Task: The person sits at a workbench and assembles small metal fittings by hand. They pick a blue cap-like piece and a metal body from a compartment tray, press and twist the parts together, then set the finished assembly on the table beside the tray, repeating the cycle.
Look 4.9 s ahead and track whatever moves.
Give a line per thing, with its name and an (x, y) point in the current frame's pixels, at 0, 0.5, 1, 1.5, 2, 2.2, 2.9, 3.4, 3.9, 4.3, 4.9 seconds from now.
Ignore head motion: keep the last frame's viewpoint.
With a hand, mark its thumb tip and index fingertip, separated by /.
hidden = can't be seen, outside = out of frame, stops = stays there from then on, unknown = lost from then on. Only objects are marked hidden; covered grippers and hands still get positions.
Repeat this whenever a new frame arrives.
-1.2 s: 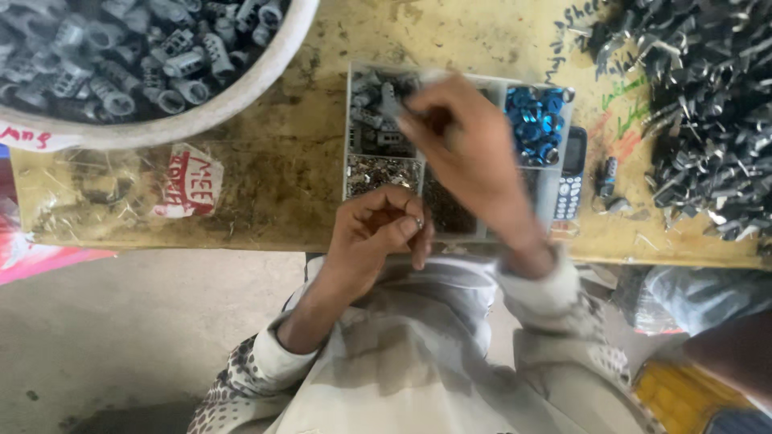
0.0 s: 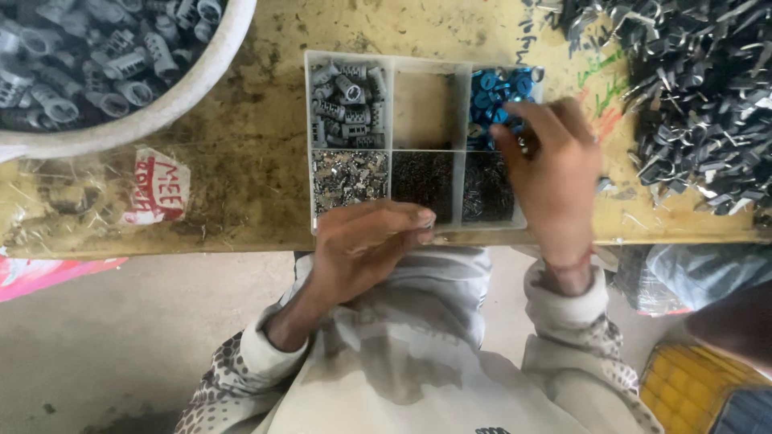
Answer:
blue metal cap: hidden (508, 154) (477, 190) (445, 227) (466, 242) hidden hidden hidden hidden hidden hidden
black clip with metal ring: (604, 184) (604, 184) (604, 184) (600, 185) (509, 222) (443, 214) hidden hidden hidden hidden hidden
grey fitting with blue cap: (587, 154) (587, 154) (587, 154) (587, 154) (468, 188) (448, 193) hidden hidden hidden hidden hidden
small silver metal part: hidden hidden hidden hidden hidden hidden hidden (376, 220) (439, 217) (438, 225) (421, 223)
left hand: (421, 232)/(426, 218) (425, 234)/(426, 230) (432, 267)/(449, 229) (444, 234)/(444, 211) (451, 248)/(457, 224) (436, 240)/(437, 210) (356, 217)/(356, 199) (379, 221)/(383, 209) (426, 225)/(433, 204) (426, 233)/(436, 218) (415, 226)/(419, 216)
right hand: (501, 133)/(514, 112) (511, 151)/(520, 149) (451, 250)/(455, 217) (585, 195)/(606, 180) (511, 226)/(554, 213) (442, 255)/(481, 231) (428, 207)/(433, 193) (421, 206)/(423, 200) (447, 213)/(424, 207) (448, 220)/(434, 218) (489, 205)/(495, 198)

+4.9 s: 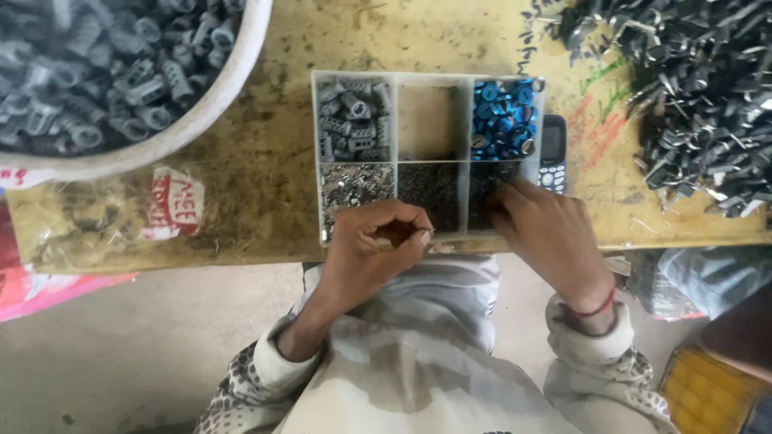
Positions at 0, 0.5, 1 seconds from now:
small silver metal part: (429, 235) (436, 242) (450, 254)
left hand: (423, 238)/(427, 228) (433, 245)/(435, 235) (438, 257)/(442, 247)
right hand: (496, 215)/(502, 208) (509, 203)/(509, 199) (460, 259)/(463, 252)

